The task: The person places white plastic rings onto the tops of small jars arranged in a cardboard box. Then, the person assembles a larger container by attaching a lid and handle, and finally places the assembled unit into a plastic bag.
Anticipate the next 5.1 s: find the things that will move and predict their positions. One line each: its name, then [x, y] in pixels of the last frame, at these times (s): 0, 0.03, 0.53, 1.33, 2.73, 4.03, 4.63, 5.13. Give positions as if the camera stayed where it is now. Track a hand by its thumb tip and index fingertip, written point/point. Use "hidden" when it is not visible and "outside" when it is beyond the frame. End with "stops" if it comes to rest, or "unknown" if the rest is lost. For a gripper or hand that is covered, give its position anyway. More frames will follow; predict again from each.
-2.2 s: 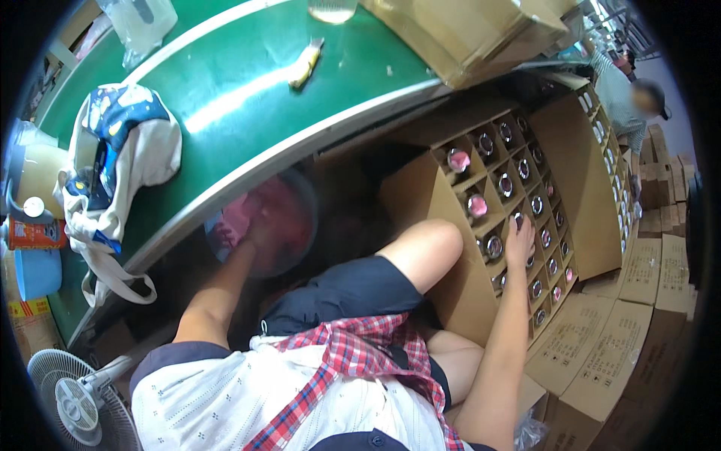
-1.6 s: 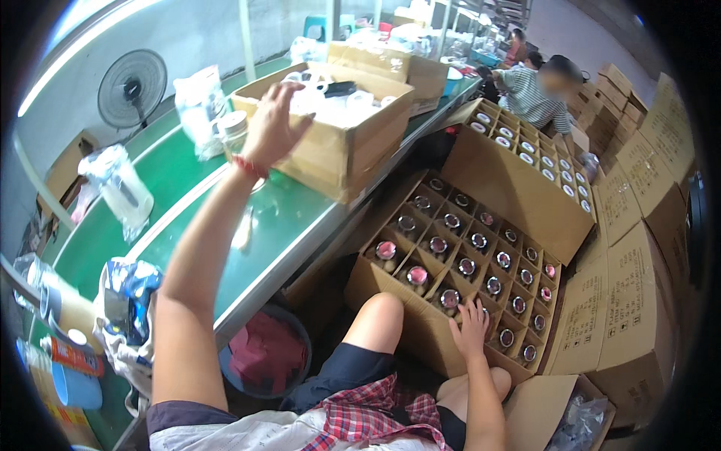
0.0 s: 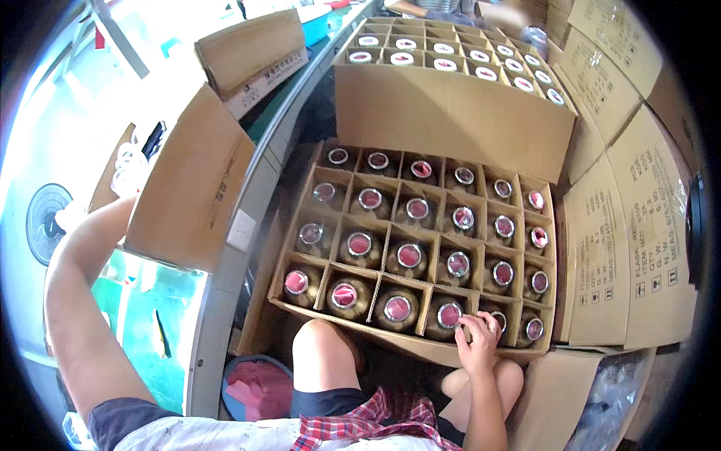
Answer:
bunch of white plastic rings: hidden hidden hidden [107, 132] [458, 254] [445, 249] stops
left hand: [154, 199]/[153, 171] [153, 200]/[153, 171] [152, 188]/[152, 156] [117, 136]/[114, 116] [458, 246]/[458, 229] [447, 244]/[447, 220] stops
right hand: [461, 331]/[464, 321] [461, 330]/[464, 321] [465, 325]/[467, 317] [463, 322]/[463, 313] [550, 200]/[552, 195] [540, 208]/[537, 202] [493, 204]/[484, 185] [480, 220]/[474, 217]

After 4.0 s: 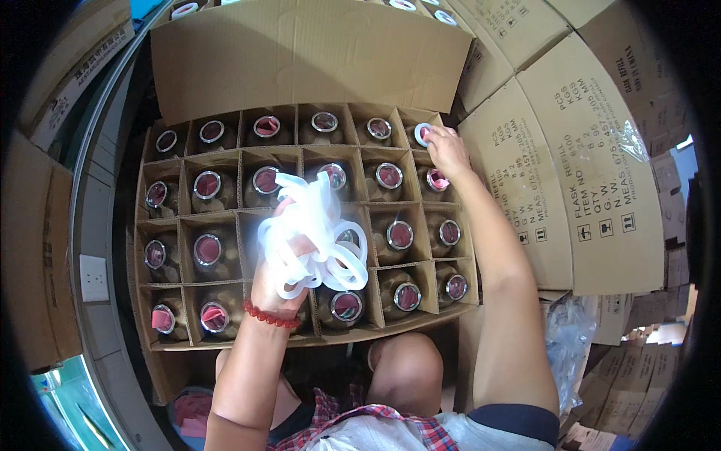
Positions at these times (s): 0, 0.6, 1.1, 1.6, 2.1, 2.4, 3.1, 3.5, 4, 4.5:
bunch of white plastic rings: [312, 237] [308, 233] [308, 232] [285, 227] [265, 230] [256, 231] [266, 238] [271, 245] [243, 231] [245, 234]
white plastic ring: hidden hidden [343, 195] [380, 126] [377, 127] [384, 122] [369, 124] [355, 126] stops
white plastic ring: hidden hidden hidden hidden hidden hidden hidden [256, 186] [325, 113] [335, 127]
left hand: [312, 233]/[306, 191] [308, 237]/[302, 190] [307, 230]/[305, 197] [282, 218]/[281, 196] [259, 222]/[257, 199] [243, 221]/[248, 201] [265, 234]/[267, 199] [261, 240]/[275, 200] [230, 225]/[237, 199] [230, 224]/[238, 203]
right hand: [432, 143]/[427, 135] [370, 152]/[354, 130] [355, 181]/[346, 178] [391, 133]/[389, 128] [389, 131]/[387, 125] [396, 122]/[394, 118] [344, 134]/[336, 116] [272, 176]/[253, 172] [334, 112]/[333, 104] [353, 138]/[347, 130]

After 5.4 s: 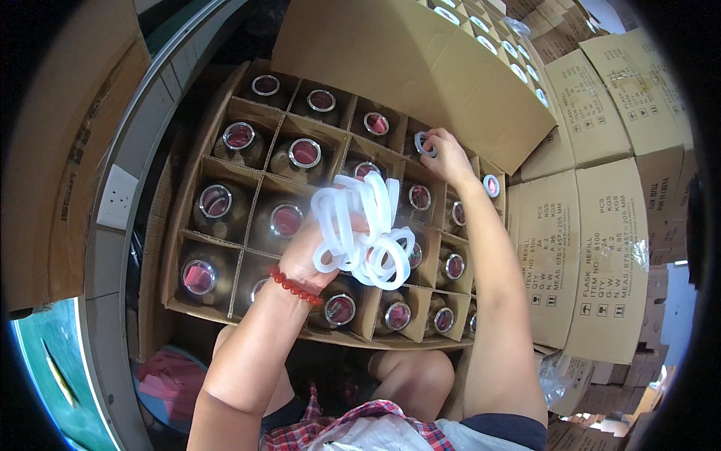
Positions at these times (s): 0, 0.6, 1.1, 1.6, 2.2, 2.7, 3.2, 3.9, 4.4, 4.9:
bunch of white plastic rings: [362, 229] [362, 230] [366, 232] [371, 237] [346, 215] [301, 194] [301, 193] [290, 191] [294, 187] [335, 211]
white plastic ring: hidden hidden hidden hidden hidden hidden hidden hidden [305, 139] [326, 91]
left hand: [361, 222]/[360, 195] [364, 222]/[364, 195] [367, 224]/[368, 200] [376, 232]/[383, 208] [343, 209]/[344, 170] [295, 183]/[293, 149] [295, 182]/[292, 149] [283, 182]/[290, 154] [295, 176]/[295, 149] [334, 195]/[328, 162]
right hand: [429, 152]/[428, 147] [435, 160]/[432, 153] [435, 155]/[424, 137] [407, 162]/[387, 137] [389, 111]/[384, 117] [385, 117]/[387, 111] [386, 138]/[379, 125] [399, 138]/[388, 122] [325, 145]/[318, 138] [336, 84]/[336, 83]

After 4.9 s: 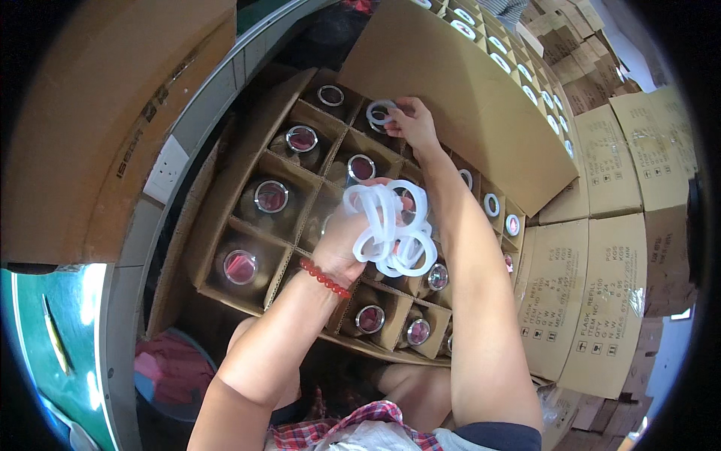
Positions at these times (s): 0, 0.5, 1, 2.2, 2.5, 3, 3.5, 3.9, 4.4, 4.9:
bunch of white plastic rings: [391, 228] [393, 230] [388, 224] [347, 196] [350, 199] [350, 199] [354, 201] [356, 202] [354, 201] [326, 182]
white plastic ring: hidden hidden hidden [347, 132] [330, 90] [334, 94] [329, 96] stops
left hand: [396, 214]/[389, 182] [400, 212]/[394, 185] [392, 208]/[387, 178] [340, 167]/[340, 160] [345, 174]/[341, 158] [348, 177]/[343, 156] [353, 180]/[349, 159] [355, 180]/[351, 159] [353, 176]/[350, 159] [316, 160]/[315, 150]
right hand: [393, 108]/[391, 107] [388, 129]/[388, 124] [381, 128]/[376, 111] [366, 111]/[360, 118] [344, 83]/[342, 80] [343, 109]/[342, 99] [345, 109]/[331, 98] [336, 96]/[321, 81] [327, 97]/[322, 78] [367, 117]/[357, 95]

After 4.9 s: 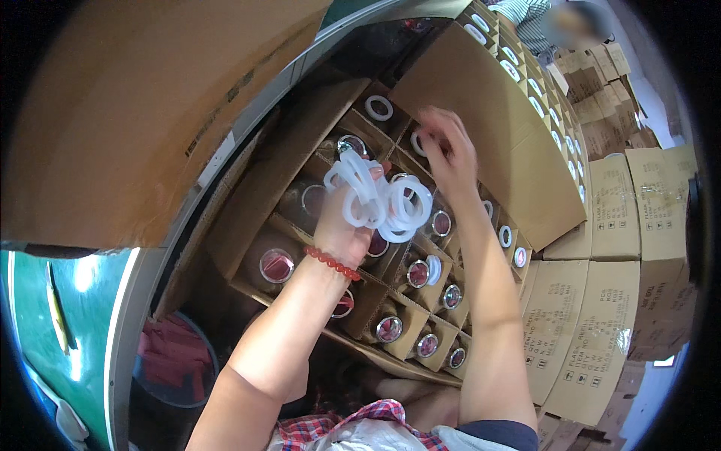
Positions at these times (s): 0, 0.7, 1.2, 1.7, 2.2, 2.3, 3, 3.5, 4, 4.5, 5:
bunch of white plastic rings: [379, 197] [350, 213] [311, 213] [264, 200] [264, 201] [264, 202] [299, 201] [321, 206] [333, 208] [334, 206] [346, 213]
white plastic ring: hidden [406, 186] [378, 137] [351, 146] stops
white plastic ring: hidden hidden hidden hidden hidden hidden [413, 151] [398, 181] [394, 177] [397, 179] [402, 185]
left hand: [375, 175]/[371, 163] [338, 187]/[349, 183] [289, 191]/[299, 167] [240, 184]/[252, 158] [244, 187]/[255, 160] [245, 186]/[256, 159] [291, 182]/[292, 162] [314, 187]/[321, 160] [328, 194]/[334, 169] [328, 191]/[336, 167] [344, 197]/[355, 183]
right hand: [422, 142]/[418, 119] [423, 201]/[411, 187] [380, 148]/[383, 138] [362, 167]/[351, 152] [370, 163]/[355, 155] [371, 162]/[356, 155] [416, 172]/[417, 162] [403, 201]/[398, 189] [399, 189]/[386, 165] [397, 187]/[396, 161] [407, 240]/[408, 227]

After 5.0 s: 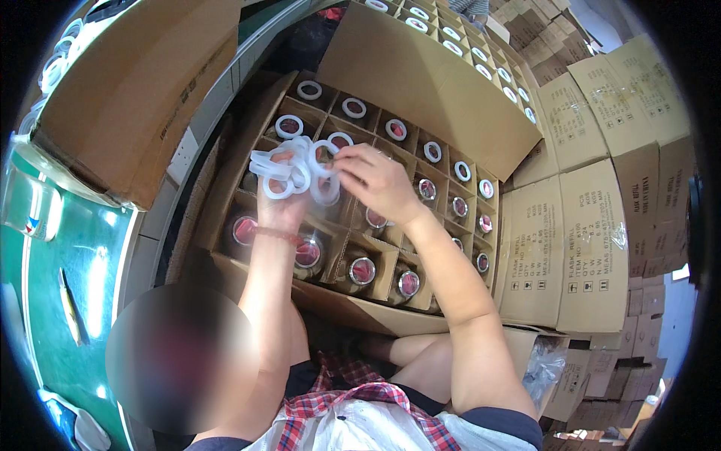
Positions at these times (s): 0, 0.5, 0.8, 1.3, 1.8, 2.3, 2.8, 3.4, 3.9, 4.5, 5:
bunch of white plastic rings: [290, 169] [296, 169] [309, 168] [310, 169] [309, 169] [311, 169] [311, 168] [331, 181] [388, 224] [375, 209] [377, 209]
white plastic ring: [324, 158] [390, 168] [387, 166] [386, 164] [387, 165] [384, 164] [389, 165] stops
white plastic ring: [391, 212] [391, 212] [391, 212] [391, 212] [391, 212] [391, 212] [391, 212] [394, 185] [399, 215] hidden hidden
white plastic ring: hidden hidden hidden hidden hidden hidden hidden hidden hidden [441, 180] [427, 188]
left hand: [284, 155]/[292, 145] [287, 155]/[296, 142] [297, 154]/[304, 142] [301, 156]/[309, 142] [296, 155]/[306, 143] [300, 155]/[309, 145] [299, 154]/[309, 142] [325, 168]/[333, 162] [394, 215]/[400, 213] [371, 193]/[380, 195] [374, 194]/[383, 196]
right hand: [344, 176]/[341, 165] [398, 182]/[397, 175] [396, 180]/[388, 168] [387, 174]/[383, 151] [389, 178]/[391, 156] [388, 178]/[386, 157] [398, 158]/[402, 149] [399, 207]/[403, 194] [406, 228]/[412, 219] [440, 193]/[441, 187] [436, 203]/[433, 194]

